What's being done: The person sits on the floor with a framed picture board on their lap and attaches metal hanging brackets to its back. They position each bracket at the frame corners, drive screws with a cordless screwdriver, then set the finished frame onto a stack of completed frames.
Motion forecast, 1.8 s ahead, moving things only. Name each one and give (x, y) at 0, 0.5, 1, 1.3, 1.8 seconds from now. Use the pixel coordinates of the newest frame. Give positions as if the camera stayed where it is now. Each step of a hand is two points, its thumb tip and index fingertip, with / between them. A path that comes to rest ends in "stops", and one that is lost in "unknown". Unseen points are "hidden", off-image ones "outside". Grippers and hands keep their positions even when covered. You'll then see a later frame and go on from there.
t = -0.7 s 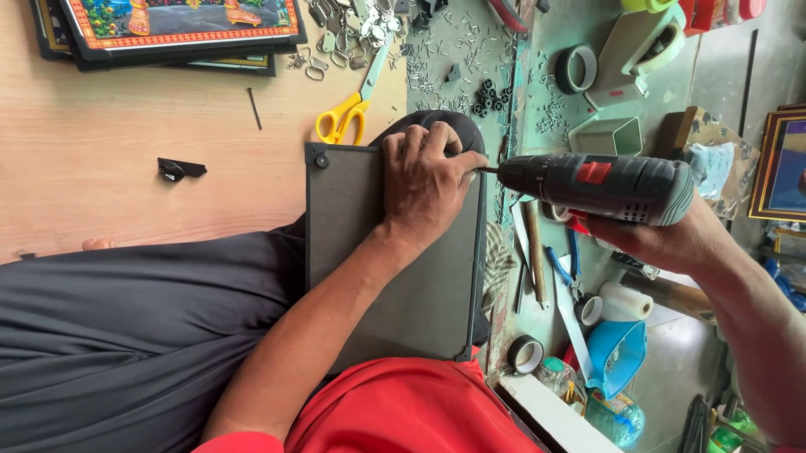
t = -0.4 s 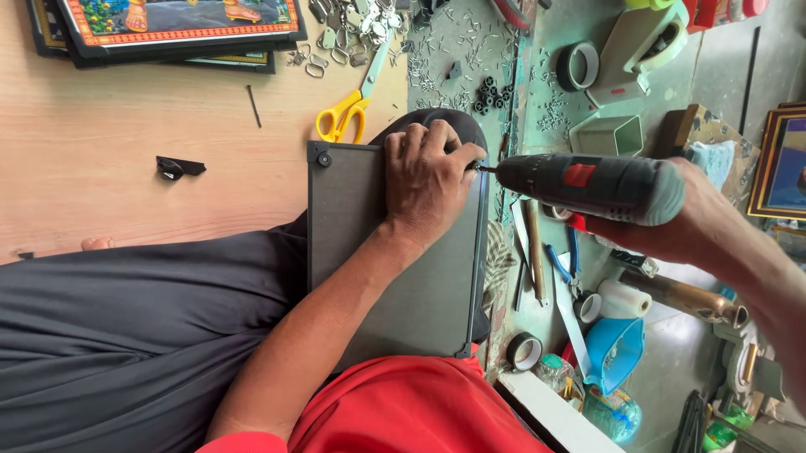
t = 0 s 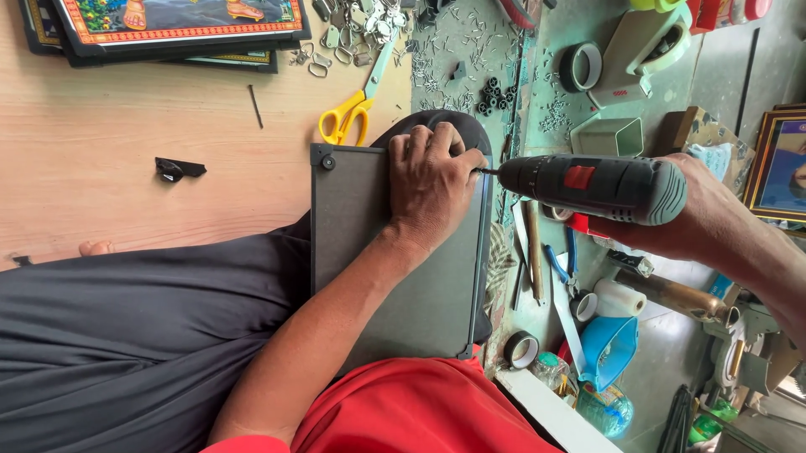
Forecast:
black picture frame with grey backing: (398, 255) (398, 254) (396, 256) (405, 266) outside
cordless screwdriver: (592, 187) (593, 187) (582, 178) (596, 182) (500, 218)
left hand: (476, 177)/(479, 161) (475, 177)/(480, 159) (476, 173)/(480, 160) (455, 173)/(438, 133) outside
right hand: (584, 233)/(594, 198) (586, 232)/(594, 197) (581, 225)/(587, 201) (586, 226)/(582, 196) (505, 238)/(521, 212)

